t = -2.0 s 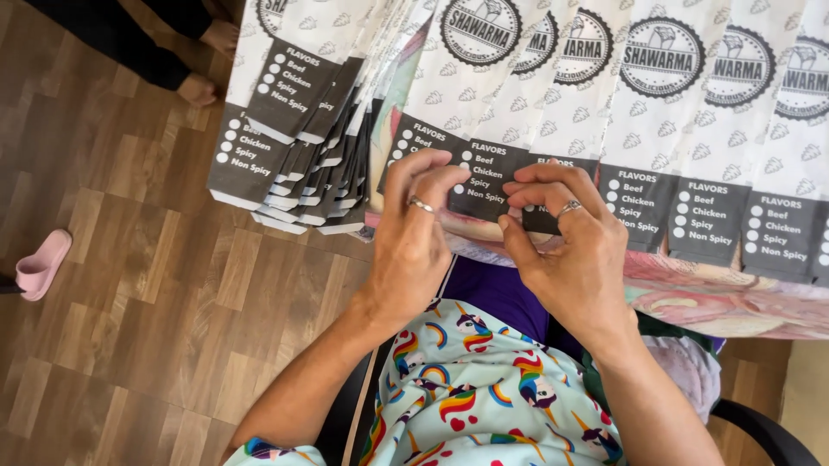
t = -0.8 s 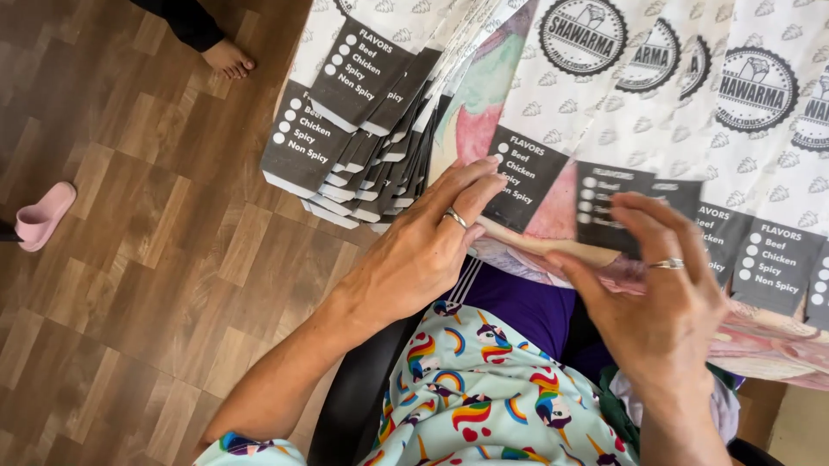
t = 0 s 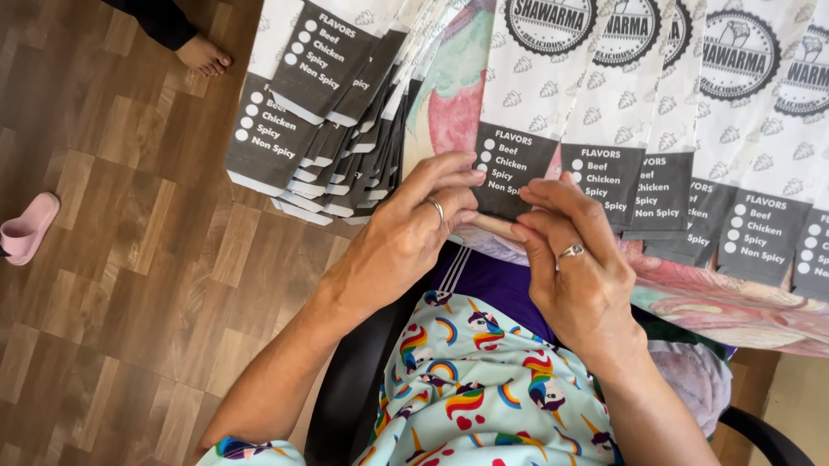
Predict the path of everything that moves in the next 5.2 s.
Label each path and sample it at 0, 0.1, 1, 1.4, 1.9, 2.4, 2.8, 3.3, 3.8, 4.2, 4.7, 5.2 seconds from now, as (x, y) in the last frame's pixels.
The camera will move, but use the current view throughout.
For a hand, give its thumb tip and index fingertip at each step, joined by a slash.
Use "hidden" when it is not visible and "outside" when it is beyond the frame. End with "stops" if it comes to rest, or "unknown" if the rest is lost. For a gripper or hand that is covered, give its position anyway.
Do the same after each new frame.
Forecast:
shawarma paper bag: (536, 67) (535, 63) (540, 67) (536, 72) (562, 58) (565, 44) (677, 51) hidden hidden hidden hidden hidden
shawarma paper bag: (614, 80) (614, 80) (614, 80) (614, 80) (614, 80) (614, 80) (709, 69) hidden hidden hidden hidden hidden
bunch of shawarma paper bags: (712, 101) (712, 101) (712, 101) (712, 101) (712, 101) (746, 103) (770, 112) (807, 104) outside outside outside outside
left hand: (465, 212)/(473, 209) (461, 202)/(461, 204) (462, 193)/(466, 169) (497, 196)/(467, 151) (473, 188)/(454, 147) (556, 149)/(514, 64) (705, 193)/(668, 95) outside/(790, 93) outside/(758, 69) outside/(771, 70) (761, 107)/outside (414, 55)/outside
right hand: (525, 220)/(521, 218) (530, 212)/(526, 218) (505, 201)/(532, 193) (529, 216)/(529, 196) (541, 201)/(538, 198) (820, 221)/outside outside outside outside (786, 157)/(809, 165) outside outside

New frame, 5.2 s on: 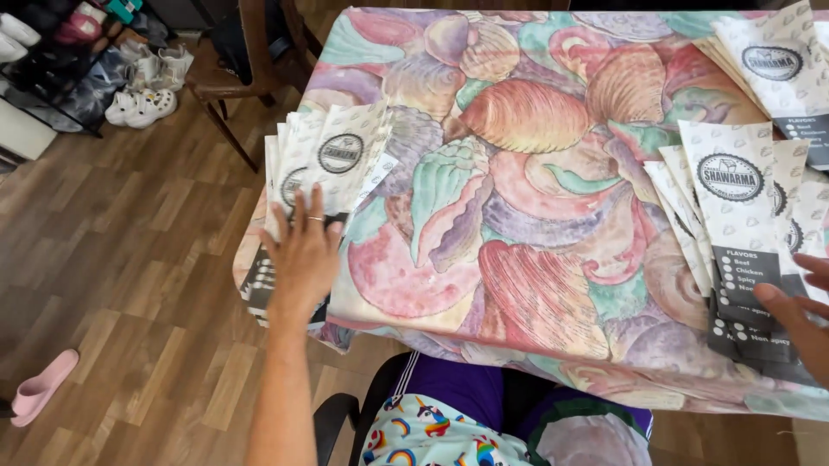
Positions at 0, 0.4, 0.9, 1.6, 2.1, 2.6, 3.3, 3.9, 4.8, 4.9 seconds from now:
bunch of shawarma paper bags: (745, 233) (775, 263) stops
shawarma paper bag: (337, 171) (497, 197) (555, 215) (582, 227) (584, 227) (584, 230) (595, 232) (669, 243) (677, 243) (676, 242)
shawarma paper bag: hidden hidden (505, 196) (483, 198) (483, 198) (483, 198) (483, 198) (483, 198) (494, 203) (543, 219)
left hand: (338, 227)/(318, 188) (520, 256)/(503, 207) (525, 308)/(533, 277) (577, 342)/(579, 324) (576, 339)/(571, 330) (576, 326)/(576, 309) (570, 333)/(595, 297) (654, 344)/(676, 307) (550, 315)/(535, 271) (597, 348)/(584, 294)
right hand: (758, 289)/(801, 259) (601, 297)/(610, 262) (558, 315)/(561, 275) (593, 348)/(600, 327) (601, 346)/(604, 341) (597, 332)/(605, 321) (685, 330)/(703, 307) (742, 324)/(765, 303) (707, 345)/(678, 324) (709, 345)/(679, 326)

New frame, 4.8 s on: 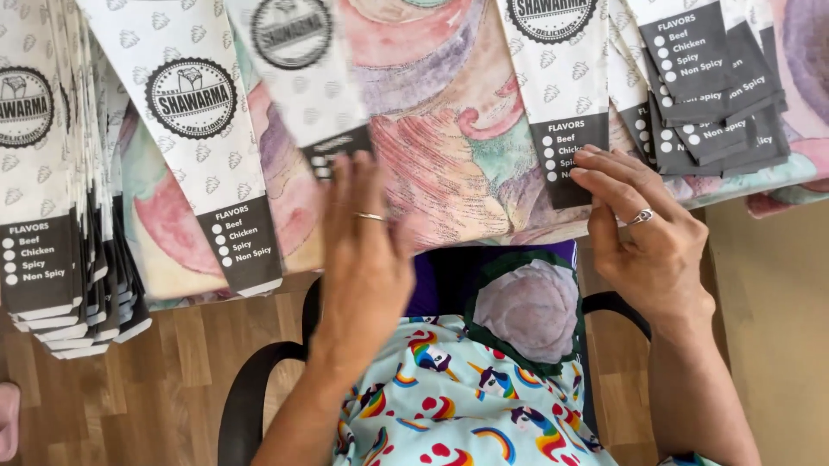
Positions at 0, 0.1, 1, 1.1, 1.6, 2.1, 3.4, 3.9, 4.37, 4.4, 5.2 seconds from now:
shawarma paper bag: (308, 71) (387, 73) (492, 65) stops
shawarma paper bag: (207, 136) (207, 136) (207, 136) (207, 136) (207, 136) (207, 136) (208, 135) (391, 88) stops
left hand: (416, 218)/(380, 165) (485, 235)/(450, 175) (498, 231)/(500, 196) (499, 232)/(492, 205) (499, 210)/(493, 214) (480, 215)/(484, 189) (225, 258)/(220, 185) (420, 205)/(399, 170) (407, 247)/(402, 233) (408, 247)/(402, 236) (389, 234)/(384, 207)
right hand: (609, 190)/(572, 176) (611, 189)/(573, 178) (524, 231)/(526, 206) (526, 228)/(529, 213) (531, 209)/(534, 216) (524, 203)/(531, 194) (595, 187)/(600, 172) (456, 239)/(458, 216) (435, 251)/(437, 235) (435, 251)/(437, 236) (450, 225)/(436, 230)

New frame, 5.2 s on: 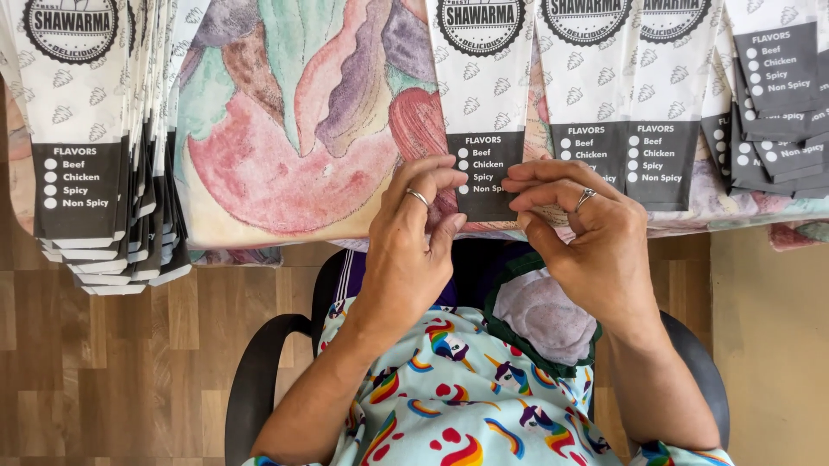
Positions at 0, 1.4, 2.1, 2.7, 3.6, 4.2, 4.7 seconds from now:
shawarma paper bag: (482, 65) (513, 63) stops
shawarma paper bag: (74, 71) (122, 69) (396, 81) (404, 70) (406, 71) (450, 66) (438, 70)
shawarma paper bag: hidden hidden (218, 60) (218, 60) (218, 60) (218, 60) (200, 57)
left hand: (455, 213)/(461, 183) (210, 153)/(177, 77) (420, 188)/(410, 125) (412, 235)/(411, 216) (382, 213)/(409, 202) (444, 211)/(466, 188) (303, 170)/(235, 102)
right hand: (524, 210)/(513, 213) (593, 203)/(601, 187) (465, 228)/(456, 210) (428, 238)/(439, 210) (453, 211)/(444, 212) (513, 209)/(514, 184) (423, 226)/(413, 194)

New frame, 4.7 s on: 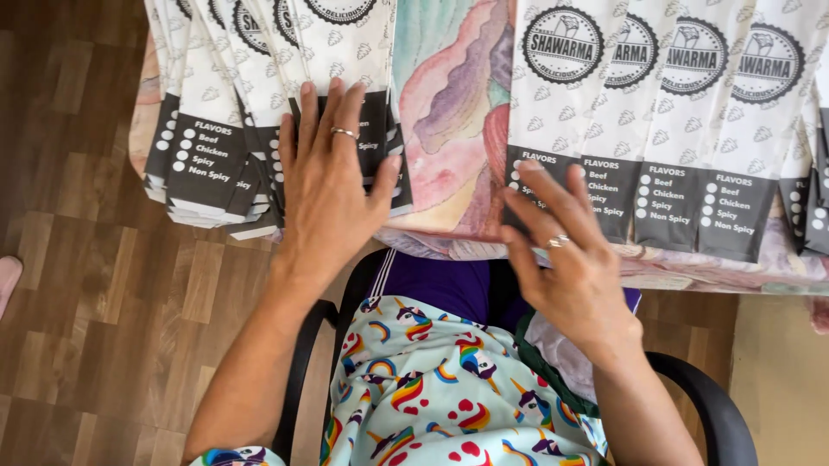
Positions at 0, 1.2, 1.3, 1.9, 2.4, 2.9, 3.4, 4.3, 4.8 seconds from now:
shawarma paper bag: (345, 41) (454, 70) (468, 73) (469, 83) stops
shawarma paper bag: hidden (268, 55) (268, 55) (268, 55) (268, 55) (268, 55) (261, 48) (212, 49) (341, 60)
left hand: (398, 159)/(358, 86) (496, 209)/(483, 127) (517, 207)/(506, 135) (470, 210)/(467, 167) (450, 224)/(447, 214) (433, 214)/(451, 206) (348, 128)/(237, 41) (236, 102)/(179, 89) (391, 128)/(370, 113)
right hand: (508, 227)/(508, 196) (513, 220)/(520, 197) (551, 218)/(557, 201) (510, 221)/(506, 208) (477, 224)/(481, 223) (470, 211)/(473, 200) (490, 216)/(472, 201) stops

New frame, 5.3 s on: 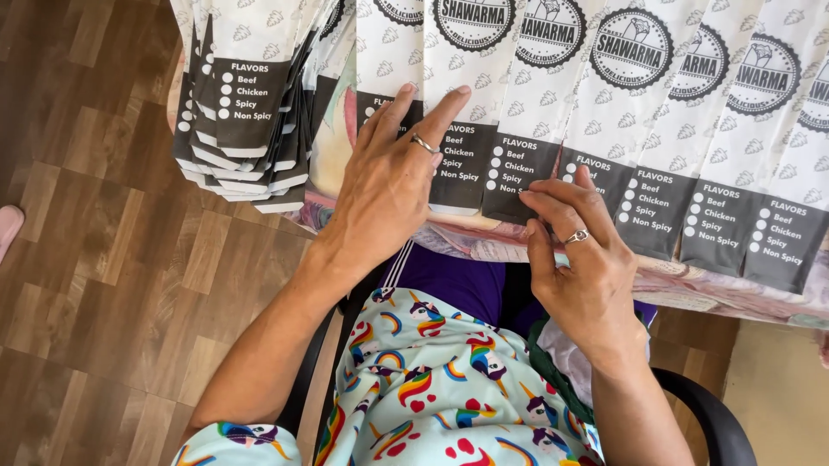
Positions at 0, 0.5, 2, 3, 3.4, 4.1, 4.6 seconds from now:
shawarma paper bag: (391, 45) (382, 46) (375, 67) (377, 74) (381, 75) (407, 47) (407, 47)
left hand: (433, 158)/(459, 93) (430, 210)/(438, 194) (359, 204)/(357, 170) (345, 183)/(349, 189) (361, 179)/(341, 167) (422, 206)/(418, 194) (782, 272)/outside
right hand: (539, 214)/(525, 199) (458, 224)/(466, 203) (459, 213)/(432, 202) (378, 189)/(383, 197) (390, 189)/(390, 192) (805, 200)/outside outside

